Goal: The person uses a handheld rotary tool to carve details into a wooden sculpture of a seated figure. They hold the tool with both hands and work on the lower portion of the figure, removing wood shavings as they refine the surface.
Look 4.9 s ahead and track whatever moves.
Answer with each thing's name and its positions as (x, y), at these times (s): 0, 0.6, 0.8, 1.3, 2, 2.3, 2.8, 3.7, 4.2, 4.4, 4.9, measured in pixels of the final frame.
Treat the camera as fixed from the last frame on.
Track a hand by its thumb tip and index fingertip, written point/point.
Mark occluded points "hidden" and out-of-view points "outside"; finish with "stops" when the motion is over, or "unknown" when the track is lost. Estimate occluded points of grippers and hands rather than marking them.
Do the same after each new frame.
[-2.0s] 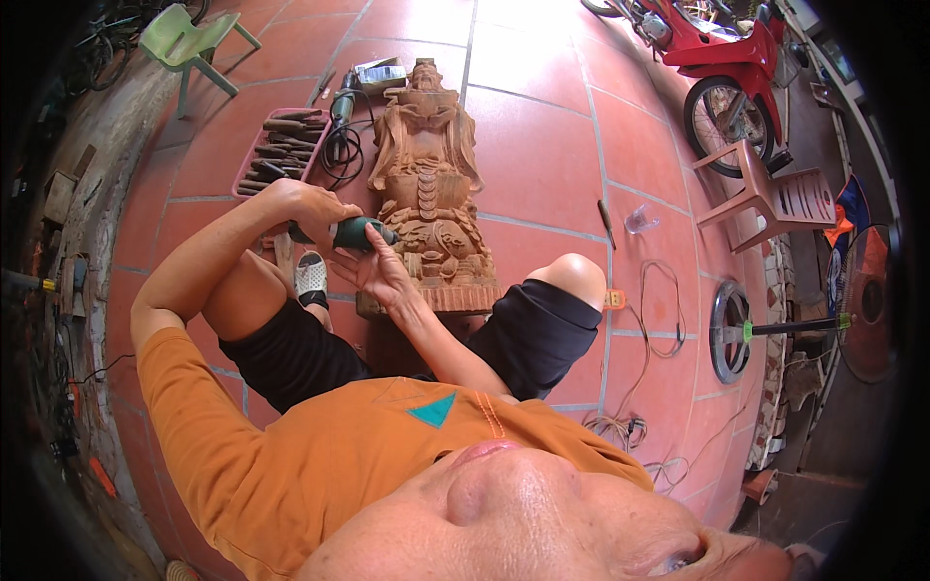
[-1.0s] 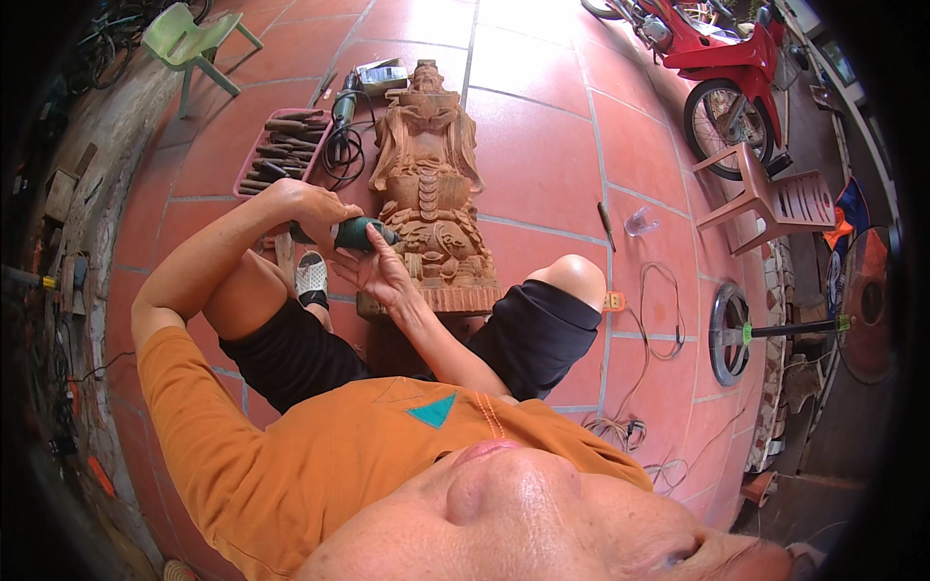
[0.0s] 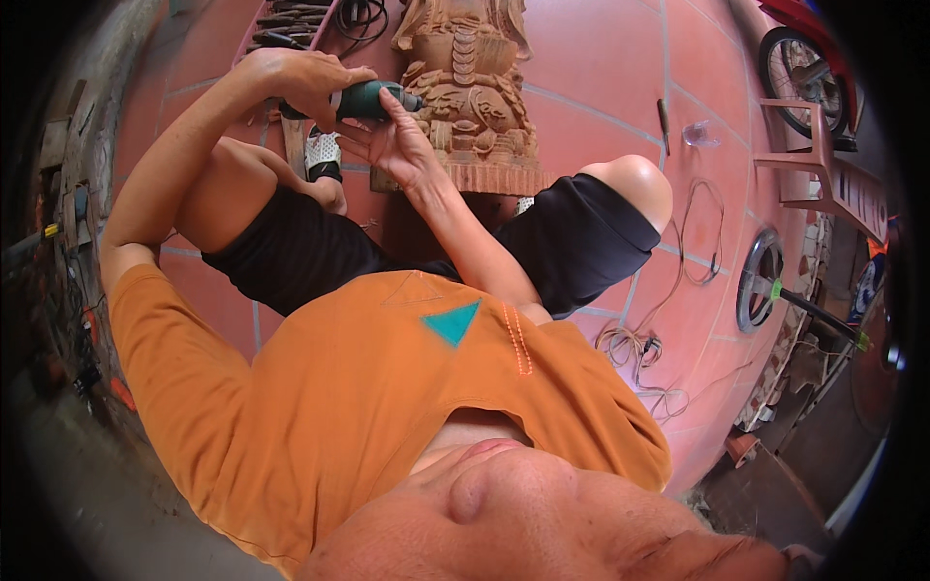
left hand: (337, 134)/(377, 74) (336, 126)/(376, 70) (332, 117)/(378, 65) (330, 109)/(388, 58) (336, 112)/(396, 59) (338, 110)/(396, 59) (334, 111)/(392, 59) (340, 121)/(384, 63) stops
right hand: (388, 90)/(360, 94) (387, 87)/(361, 88) (391, 82)/(361, 85) (397, 77)/(366, 79) stops

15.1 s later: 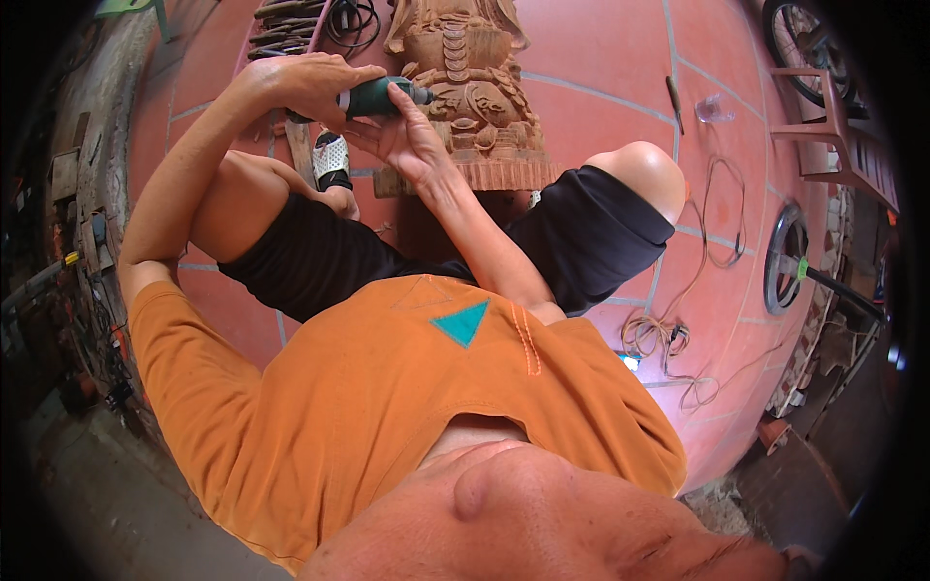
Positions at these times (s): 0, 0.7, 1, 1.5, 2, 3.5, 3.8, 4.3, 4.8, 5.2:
left hand: (352, 131)/(386, 71) (339, 132)/(384, 72) (337, 133)/(383, 73) (332, 134)/(388, 69) (330, 132)/(389, 70) (323, 123)/(392, 68) (322, 120)/(390, 68) (320, 124)/(387, 69) stops

